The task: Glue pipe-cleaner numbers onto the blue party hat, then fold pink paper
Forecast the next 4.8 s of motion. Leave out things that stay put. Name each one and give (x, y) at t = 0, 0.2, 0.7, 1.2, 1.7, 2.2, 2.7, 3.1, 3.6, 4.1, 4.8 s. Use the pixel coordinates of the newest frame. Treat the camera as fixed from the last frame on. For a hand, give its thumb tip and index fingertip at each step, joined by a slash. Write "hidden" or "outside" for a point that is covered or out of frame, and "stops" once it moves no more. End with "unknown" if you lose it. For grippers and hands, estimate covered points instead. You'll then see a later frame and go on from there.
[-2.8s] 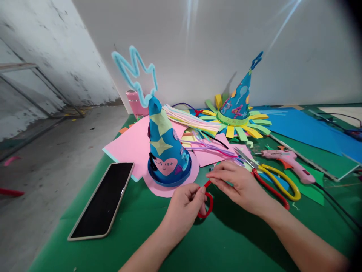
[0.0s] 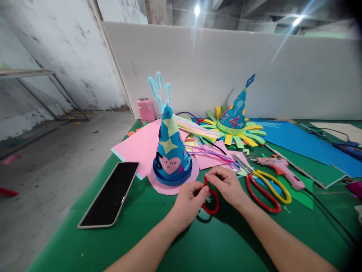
red pipe cleaner: (212, 199) (212, 200) (212, 196) (212, 197) (212, 197) (209, 191) (209, 188) (210, 187) (212, 195) (205, 184) (210, 167)
left hand: (211, 187)/(209, 200) (210, 187)/(208, 200) (210, 185)/(209, 197) (210, 185)/(210, 198) (210, 185)/(211, 197) (205, 180)/(206, 192) (201, 175)/(204, 187) (203, 178)/(207, 187) (205, 180)/(205, 192) (200, 175)/(203, 180) (202, 182)/(191, 194)
right hand: (207, 175)/(209, 183) (206, 174)/(207, 181) (206, 168)/(205, 178) (208, 169)/(211, 180) (212, 167)/(205, 172) (207, 174)/(205, 182) (215, 168)/(215, 174) (219, 163)/(217, 168) (255, 146)/(257, 143) (214, 176)/(209, 179) (212, 164)/(208, 167)

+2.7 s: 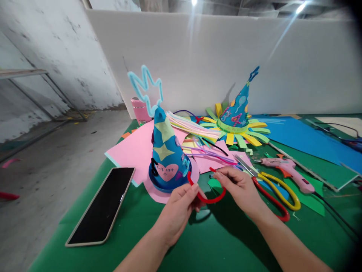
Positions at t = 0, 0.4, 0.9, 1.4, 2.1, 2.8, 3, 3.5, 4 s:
red pipe cleaner: (210, 200) (211, 199) (214, 207) (206, 196) (211, 173) (205, 194) (207, 195) (204, 193) (204, 193)
left hand: (201, 186)/(205, 199) (203, 189)/(208, 199) (205, 190)/(206, 203) (200, 186)/(203, 191) (203, 192)/(191, 207) (197, 185)/(198, 194) (198, 187)/(198, 198) (203, 190)/(205, 199) (208, 194)/(208, 202)
right hand: (217, 176)/(216, 181) (222, 170)/(218, 175) (262, 149)/(264, 146) (216, 186)/(211, 188) (213, 171)/(209, 173) (214, 176)/(208, 181) (213, 179)/(208, 187) (206, 188)/(204, 193) (205, 190)/(207, 193)

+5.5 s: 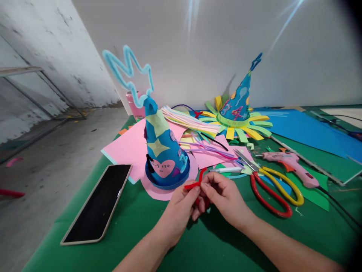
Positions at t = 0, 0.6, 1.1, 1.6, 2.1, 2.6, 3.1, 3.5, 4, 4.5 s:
red pipe cleaner: (200, 190) (199, 195) (208, 220) (209, 226) (205, 213) (202, 195) (203, 193) (206, 194) (205, 200) (204, 199)
left hand: (201, 185)/(205, 195) (201, 183)/(205, 198) (213, 206)/(211, 223) (211, 210)/(215, 227) (205, 198)/(205, 218) (201, 186)/(199, 203) (202, 186)/(202, 202) (205, 187)/(204, 191) (204, 187)/(202, 200) (201, 187)/(198, 199)
right hand: (202, 184)/(205, 190) (204, 181)/(205, 182) (205, 197)/(191, 199) (208, 204)/(196, 208) (206, 191)/(204, 198) (206, 188)/(210, 196) (205, 188)/(209, 196) (206, 188)/(211, 196) (206, 185)/(210, 195) (205, 184)/(209, 195)

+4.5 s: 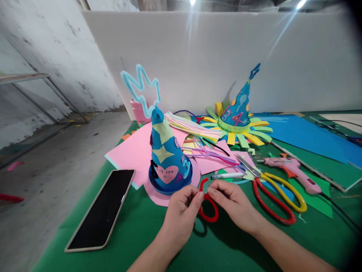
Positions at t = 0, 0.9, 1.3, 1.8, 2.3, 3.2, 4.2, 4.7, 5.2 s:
red pipe cleaner: (208, 205) (206, 198) (205, 198) (208, 202) (212, 199) (212, 191) (211, 204) (213, 200) (213, 196)
left hand: (205, 193)/(202, 205) (206, 193)/(206, 201) (205, 192)/(204, 201) (205, 192)/(203, 203) (210, 199)/(208, 205) (210, 197)/(210, 203) (206, 196)/(205, 213) (205, 193)/(207, 206) (206, 196)/(210, 204)
right hand: (209, 190)/(213, 201) (212, 185)/(214, 198) (208, 190)/(211, 198) (207, 194)/(210, 201) (210, 190)/(215, 198) (212, 181)/(216, 193) (210, 197)/(213, 204) (210, 193)/(215, 200) (212, 188)/(216, 194)

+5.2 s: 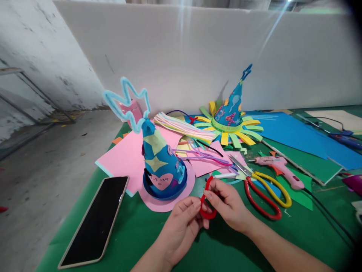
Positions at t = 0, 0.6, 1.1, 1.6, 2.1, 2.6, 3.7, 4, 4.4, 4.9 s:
red pipe cleaner: (208, 202) (206, 201) (199, 198) (200, 204) (201, 207) (201, 206) (208, 217) (209, 219) (208, 218) (207, 229)
left hand: (201, 203)/(205, 212) (204, 203)/(206, 208) (195, 195)/(197, 204) (197, 197)/(198, 210) (198, 198)/(199, 211) (197, 198)/(198, 210) (206, 206)/(203, 221) (208, 208)/(203, 224) (208, 206)/(204, 222) (210, 212)/(204, 226)
right hand: (206, 195)/(210, 201) (203, 195)/(207, 200) (202, 199)/(202, 207) (201, 202)/(209, 213) (205, 193)/(209, 203) (205, 192)/(208, 203) (205, 191)/(213, 202) (203, 191)/(213, 204) (207, 194)/(200, 192) (209, 204)/(211, 210)

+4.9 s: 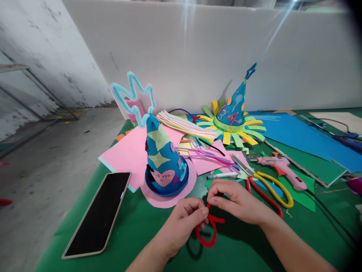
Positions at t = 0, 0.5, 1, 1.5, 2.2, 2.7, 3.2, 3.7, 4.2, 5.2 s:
red pipe cleaner: (208, 225) (199, 198) (197, 197) (196, 196) (197, 200) (198, 201) (194, 197) (201, 206) (206, 214) (208, 208)
left hand: (211, 209)/(204, 222) (196, 192)/(196, 203) (194, 191)/(195, 202) (192, 190)/(193, 200) (194, 191)/(192, 202) (195, 192)/(193, 204) (193, 191)/(192, 201) (202, 197)/(199, 210) (209, 204)/(203, 217) (210, 201)/(210, 212)
right hand: (210, 200)/(212, 207) (211, 181)/(209, 185) (194, 216)/(202, 220) (197, 211)/(200, 214) (197, 220)/(195, 220) (198, 221)/(196, 223) (203, 204)/(198, 204) (209, 192)/(207, 194) (213, 194)/(206, 192) (202, 195)/(205, 202)

